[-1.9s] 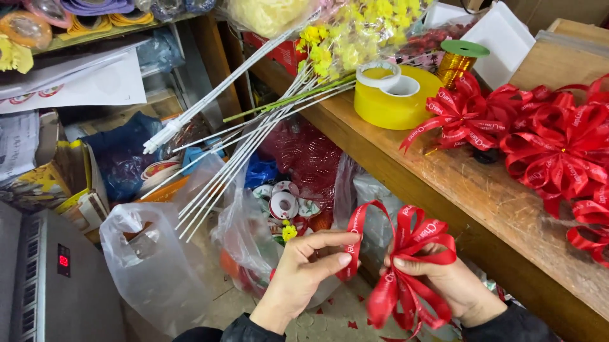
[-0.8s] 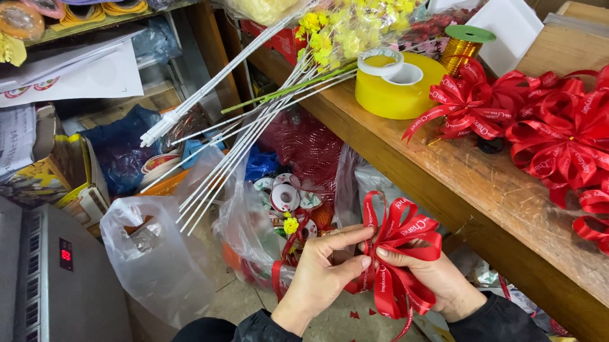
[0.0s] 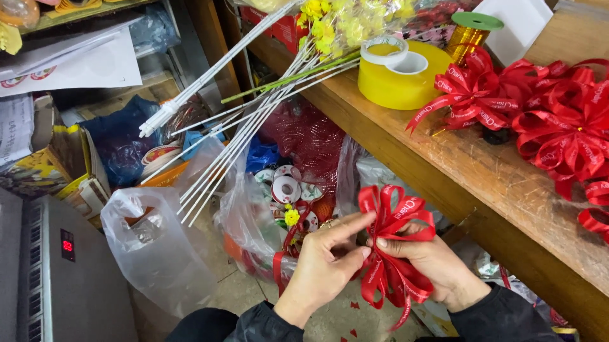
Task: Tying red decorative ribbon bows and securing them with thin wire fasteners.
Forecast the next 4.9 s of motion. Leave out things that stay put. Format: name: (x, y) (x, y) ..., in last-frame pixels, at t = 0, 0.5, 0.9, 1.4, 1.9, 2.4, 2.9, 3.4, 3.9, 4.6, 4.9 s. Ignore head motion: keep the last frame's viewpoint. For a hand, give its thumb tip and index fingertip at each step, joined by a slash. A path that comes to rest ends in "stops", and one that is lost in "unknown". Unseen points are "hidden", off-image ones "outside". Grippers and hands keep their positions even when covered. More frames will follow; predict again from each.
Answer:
red printed ribbon bow: (388, 245) (428, 210) (437, 202) (444, 202) (462, 216) (421, 226) (404, 237) (398, 238) (399, 238) (389, 231) (379, 231)
left hand: (366, 253)/(373, 213) (330, 220)/(331, 219) (344, 230)/(385, 233) (340, 233)/(340, 229) (322, 173)/(302, 156) (339, 203)/(326, 202) (365, 235)/(366, 210) (374, 253)/(375, 209) (378, 255)/(382, 212) (366, 233)/(364, 212) (374, 243)/(362, 231)
right hand: (377, 243)/(377, 238) (421, 205)/(417, 199) (435, 198)/(431, 192) (442, 198)/(439, 191) (454, 217)/(460, 204) (408, 226)/(402, 221) (392, 235)/(385, 230) (388, 236)/(382, 232) (387, 236)/(375, 225) (384, 230)/(390, 215) (373, 236)/(384, 224)

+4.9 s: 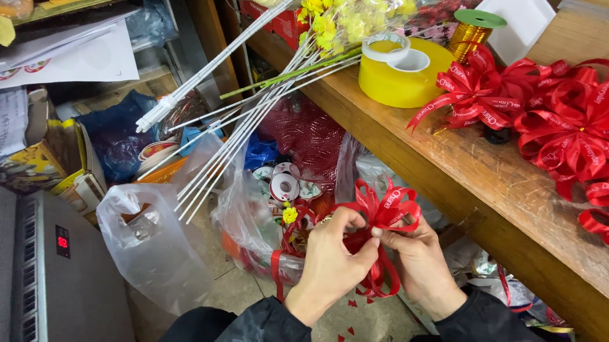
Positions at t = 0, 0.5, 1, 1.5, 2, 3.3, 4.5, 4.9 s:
red printed ribbon bow: (379, 228) (376, 223) (372, 212) (248, 181) (220, 177) (235, 181) (250, 195) (281, 212)
gold wire twist tie: hidden hidden hidden hidden hidden hidden (347, 219) (344, 250)
left hand: (374, 240)/(361, 228) (366, 237)/(360, 230) (360, 226)/(357, 223) (247, 186)/(241, 186) (220, 186)/(213, 188) (236, 184)/(228, 185) (254, 193)/(246, 193) (283, 212)/(280, 208)
right hand: (373, 233)/(384, 221) (373, 231)/(385, 224) (369, 220)/(393, 215) (310, 216)/(306, 211) (287, 242)/(293, 247) (322, 239)/(330, 245) (342, 204)/(339, 212) (349, 231)/(344, 240)

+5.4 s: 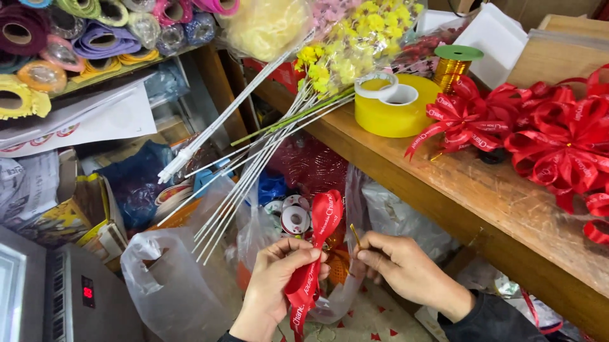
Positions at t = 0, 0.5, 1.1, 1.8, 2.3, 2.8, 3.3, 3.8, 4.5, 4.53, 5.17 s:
red printed ribbon bow: (316, 249) (318, 251) (307, 242) (314, 255) (319, 257) (326, 258) (328, 258) (339, 263) (340, 261) (341, 261) (343, 230)
gold wire twist tie: (357, 239) (353, 240) (359, 251) (349, 259) (346, 257) (341, 256) (331, 256) (341, 274) (351, 258) (351, 258) (351, 244)
left hand: (317, 252)/(311, 250) (323, 251)/(316, 248) (310, 241)/(305, 239) (318, 255)/(314, 250) (323, 257)/(320, 252) (329, 260)/(320, 251) (331, 263)/(324, 256) (327, 276)/(334, 265) (340, 266)/(344, 256) (340, 265)/(345, 255) unknown
right hand: (358, 253)/(359, 267) (353, 255)/(349, 263) (370, 244)/(361, 247) (351, 263)/(354, 274) (352, 254)/(345, 259) (356, 257)/(348, 260) (349, 269)/(340, 269) (335, 276)/(329, 271) (357, 259)/(351, 258) (357, 258)/(351, 257) (357, 247)/(357, 244)

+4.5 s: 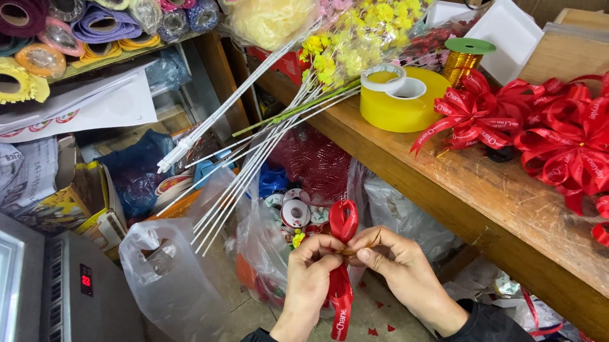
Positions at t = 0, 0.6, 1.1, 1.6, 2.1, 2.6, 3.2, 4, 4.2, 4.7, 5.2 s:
red printed ribbon bow: (342, 255) (345, 223) (358, 236) (371, 250) (379, 272) (396, 285) (401, 246) (381, 257) (385, 259) (384, 256) (395, 263)
gold wire twist tie: (352, 252) (352, 237) (363, 245) (375, 254) (388, 263) (400, 267) (395, 260) (388, 252) (393, 257) (397, 260) (405, 262)
right hand: (358, 252)/(352, 251) (359, 241)/(358, 237) unknown

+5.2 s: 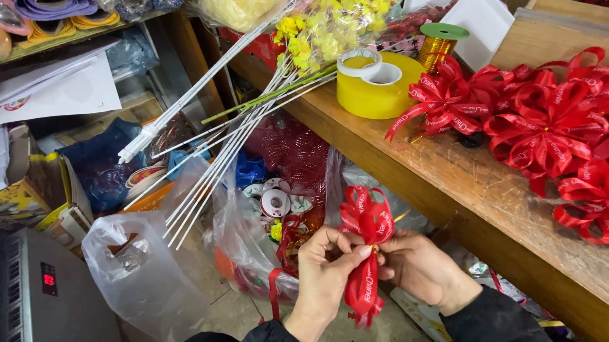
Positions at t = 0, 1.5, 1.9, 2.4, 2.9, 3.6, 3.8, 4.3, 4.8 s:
red printed ribbon bow: (367, 249) (368, 231) (369, 261) (374, 247) (377, 265) (368, 242) (358, 231) (361, 240) (421, 185)
gold wire twist tie: (377, 247) (368, 228) hidden hidden hidden (367, 242) (357, 230) (360, 240) (422, 184)
left hand: (367, 248)/(349, 253) (350, 231)/(328, 215) (378, 265)/(370, 261) (369, 244)/(366, 242) (384, 268)/(381, 253) (360, 258)/(356, 242) (345, 234)/(346, 231) (345, 225)/(342, 248) (339, 244)/(352, 226)
right hand: (375, 243)/(373, 243) (394, 223)/(385, 224) (376, 240)/(370, 238) (388, 226)/(386, 230) (386, 235)/(390, 242) (419, 209)/(407, 186) (410, 215)/(398, 196) (383, 245)/(373, 228) (444, 194)/(446, 182)

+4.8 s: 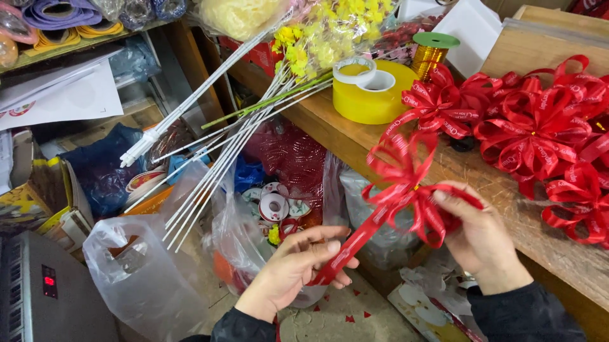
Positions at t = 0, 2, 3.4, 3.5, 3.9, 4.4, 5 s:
red printed ribbon bow: (415, 188) (300, 218) (305, 229) (305, 228) (301, 208) (291, 205) (287, 205)
red-handled scissors: hidden (573, 275) (361, 274) (361, 273) (377, 265) (344, 262) (346, 258)
left hand: (335, 246)/(348, 229) (308, 237)/(298, 184) (330, 247)/(316, 188) (330, 247)/(317, 188) (303, 210)/(287, 173) (296, 206)/(289, 178) (302, 209)/(294, 179)
right hand: (439, 197)/(440, 185) (453, 298)/(432, 291) (363, 280)/(355, 299) (363, 280)/(357, 299) (396, 278)/(366, 281) (357, 263)/(328, 285) (355, 259)/(330, 284)

